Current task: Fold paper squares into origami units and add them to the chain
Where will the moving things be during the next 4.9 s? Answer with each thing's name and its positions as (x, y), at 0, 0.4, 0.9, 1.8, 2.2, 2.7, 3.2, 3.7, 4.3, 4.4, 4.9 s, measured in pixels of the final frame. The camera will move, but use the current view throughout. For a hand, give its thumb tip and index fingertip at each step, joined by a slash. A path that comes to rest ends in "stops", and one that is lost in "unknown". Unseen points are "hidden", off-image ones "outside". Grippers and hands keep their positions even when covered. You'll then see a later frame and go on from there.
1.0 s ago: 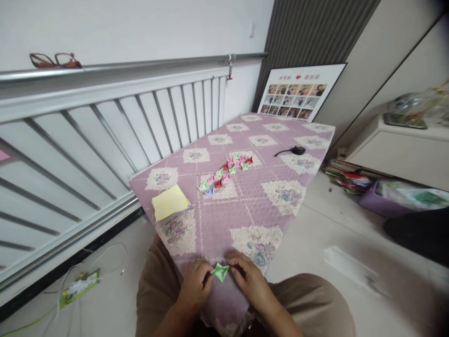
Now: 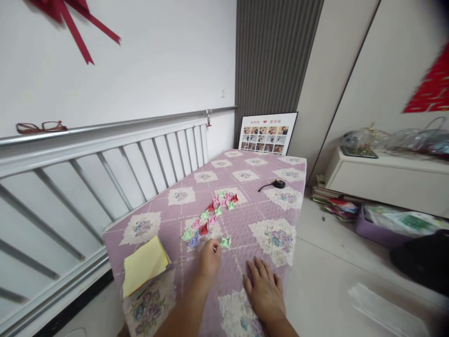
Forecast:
green origami unit: (226, 242) (229, 218) (227, 214) stops
left hand: (218, 247)/(221, 248) (224, 222)/(227, 223) (223, 218)/(224, 219) (223, 220)/(223, 219) (238, 259)/(240, 254) (206, 268)/(211, 259) stops
right hand: (247, 276)/(249, 262) (248, 277)/(249, 263) (248, 278)/(248, 266) (249, 278)/(248, 266) (249, 277)/(248, 266) (249, 270)/(248, 263) (230, 209)/(228, 210) (228, 212)/(225, 212) stops

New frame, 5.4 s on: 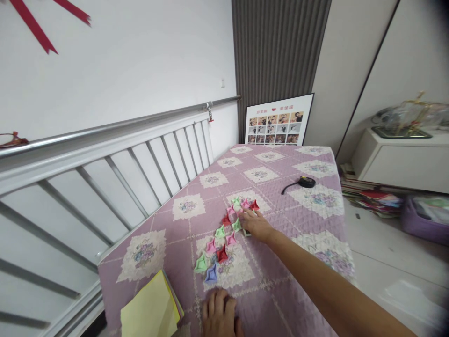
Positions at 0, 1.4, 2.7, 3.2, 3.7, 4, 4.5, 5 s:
left hand: (235, 318)/(236, 303) (235, 318)/(237, 302) (234, 317)/(236, 302) (235, 319)/(236, 303) (236, 322)/(237, 305) (235, 332)/(235, 311) outside outside
right hand: (246, 226)/(241, 228) (250, 226)/(243, 226) (246, 235)/(252, 231) (245, 233)/(252, 229) (254, 297)/(258, 274) outside outside unknown

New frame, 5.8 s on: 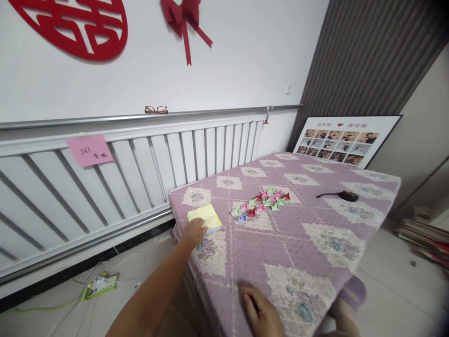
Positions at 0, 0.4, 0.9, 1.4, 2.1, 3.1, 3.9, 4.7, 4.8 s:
pale yellow paper square: (204, 217) (211, 217) (238, 303) (243, 302) stops
left hand: (206, 227)/(206, 223) (206, 224)/(208, 221) (227, 329)/(235, 313) (221, 309)/(222, 317) (239, 324)/(242, 304) outside/(251, 312) unknown
right hand: (244, 294)/(240, 292) (246, 293)/(243, 282) (259, 317)/(250, 309) (265, 316)/(263, 315) (263, 304)/(266, 316) (264, 305)/(267, 318) (258, 291)/(261, 299) stops

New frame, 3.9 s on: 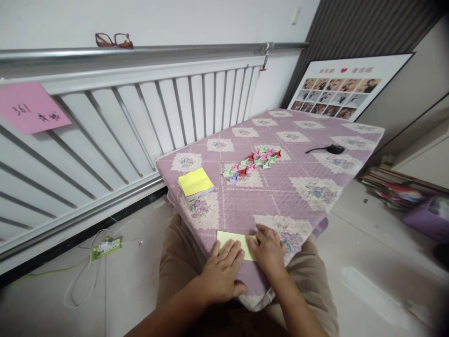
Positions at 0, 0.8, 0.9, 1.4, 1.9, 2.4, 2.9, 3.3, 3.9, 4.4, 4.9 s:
right hand: (251, 237)/(253, 242) (251, 237)/(253, 242) (251, 237)/(252, 241) (251, 237)/(253, 242) (252, 237)/(253, 242) (252, 238)/(253, 242) (252, 238)/(253, 243) (251, 238)/(253, 243) (251, 239)/(253, 243) (253, 251)/(246, 239) (236, 276)/(233, 253)

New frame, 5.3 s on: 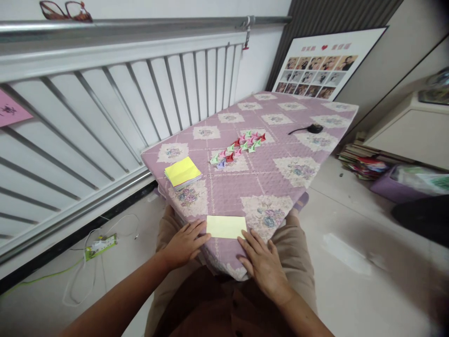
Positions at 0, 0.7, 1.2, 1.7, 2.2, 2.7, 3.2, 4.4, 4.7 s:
pale yellow paper square: (226, 227) (226, 226) (226, 226) (226, 225) (221, 235) (225, 234) (225, 229) stops
left hand: (198, 250)/(210, 236) (206, 243)/(209, 238) (211, 237)/(213, 233) (216, 235)/(217, 234) (226, 262)/(225, 251) (212, 244)/(219, 241) (216, 232)/(213, 240) (227, 262)/(224, 229) (230, 275)/(230, 239)
right hand: (241, 256)/(237, 239) (225, 237)/(223, 231) (227, 235)/(224, 231) (226, 236)/(224, 233) (231, 240)/(228, 241) (236, 244)/(232, 240) (232, 231)/(238, 241) (232, 231)/(237, 235) (234, 225)/(236, 216)

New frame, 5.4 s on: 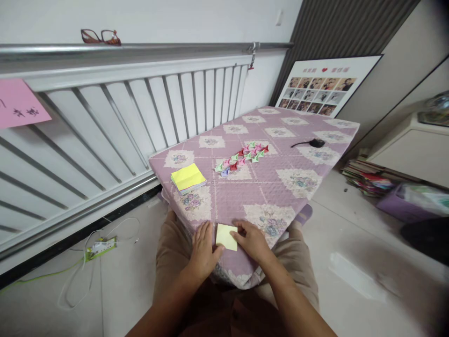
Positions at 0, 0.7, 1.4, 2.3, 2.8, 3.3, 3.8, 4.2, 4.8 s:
left hand: (219, 247)/(215, 224) (220, 237)/(221, 238) (215, 230)/(217, 221) (210, 235)/(207, 222) (206, 238)/(211, 236) (208, 229)/(207, 234) (216, 241)/(219, 238) (214, 242)/(217, 237) (221, 242)/(223, 239)
right hand: (234, 232)/(233, 225) (242, 231)/(244, 235) (244, 233)/(244, 228) (223, 251)/(220, 243) (223, 243)/(225, 249) (226, 239)/(230, 246) (223, 244)/(217, 241) (235, 255)/(226, 248) (239, 249)/(236, 239)

